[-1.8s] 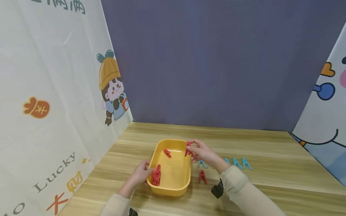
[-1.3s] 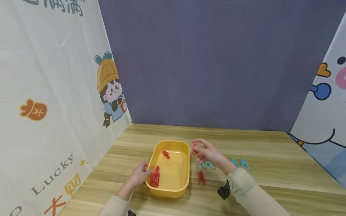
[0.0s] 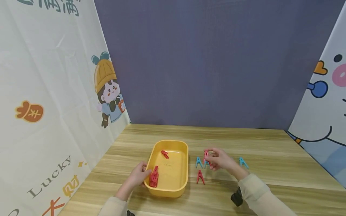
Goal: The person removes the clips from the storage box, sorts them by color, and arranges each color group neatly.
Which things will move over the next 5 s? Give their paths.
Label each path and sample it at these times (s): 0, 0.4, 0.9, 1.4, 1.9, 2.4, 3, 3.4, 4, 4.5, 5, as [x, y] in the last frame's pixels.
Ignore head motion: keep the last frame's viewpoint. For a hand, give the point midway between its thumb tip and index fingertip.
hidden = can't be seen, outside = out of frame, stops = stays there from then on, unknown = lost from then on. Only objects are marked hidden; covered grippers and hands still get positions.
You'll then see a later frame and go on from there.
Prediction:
red clothespin: [206, 158] [208, 162] [210, 169] [210, 175] stops
right hand: [207, 155] [209, 160] [209, 167] [208, 174] [209, 175] [209, 160] [194, 146] [184, 145] [168, 157] [160, 168] [157, 174]

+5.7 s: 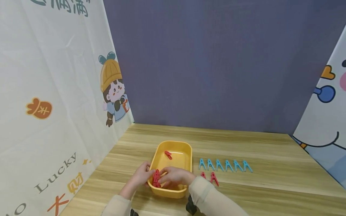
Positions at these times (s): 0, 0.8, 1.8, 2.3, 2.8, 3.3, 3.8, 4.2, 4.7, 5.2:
red clothespin: [157, 177] [160, 180] [183, 168] [191, 165] [200, 162] [208, 161] [214, 162] [219, 163] [224, 167] [224, 172]
right hand: [159, 181] [162, 180] [181, 165] [189, 162] [199, 159] [207, 158] [214, 158] [219, 160] [224, 164] [225, 169]

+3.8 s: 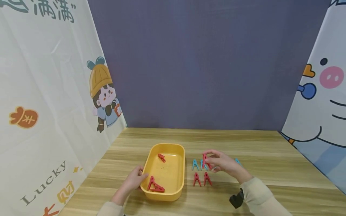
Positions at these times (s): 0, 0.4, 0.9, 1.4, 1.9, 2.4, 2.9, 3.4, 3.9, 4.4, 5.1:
red clothespin: [206, 161] [211, 163] [215, 166] [216, 171] [217, 175] [216, 178] stops
right hand: [206, 158] [211, 160] [216, 163] [217, 168] [216, 172] [215, 176] [215, 176] [211, 163] [191, 157] [167, 168] [156, 182]

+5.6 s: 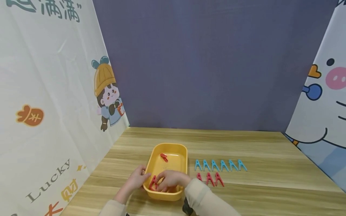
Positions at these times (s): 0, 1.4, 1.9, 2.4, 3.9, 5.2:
red clothespin: [161, 189] [159, 184] [164, 176] [172, 169] [197, 164] [218, 163]
right hand: [157, 190] [158, 183] [164, 177] [170, 170] [193, 162] [217, 161]

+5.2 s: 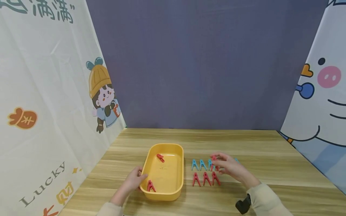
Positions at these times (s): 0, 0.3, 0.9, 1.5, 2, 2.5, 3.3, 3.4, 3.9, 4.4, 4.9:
red clothespin: [214, 163] [219, 164] [224, 169] [225, 176] stops
right hand: [213, 161] [217, 162] [224, 167] [226, 176] [227, 178] [219, 161] [187, 152] [183, 153] [165, 164] [155, 176] [149, 184]

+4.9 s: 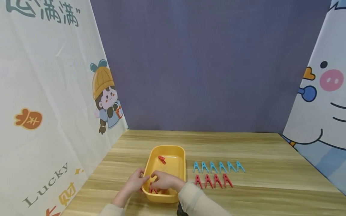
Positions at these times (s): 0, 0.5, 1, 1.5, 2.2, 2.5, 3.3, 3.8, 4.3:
red clothespin: [153, 190] [153, 190] [152, 190] [164, 174] [179, 157] [185, 156] [202, 155] [213, 155] [222, 160]
right hand: [151, 185] [148, 191] [152, 190] [161, 172] [179, 154] [184, 152] [202, 152] [214, 152] [224, 155]

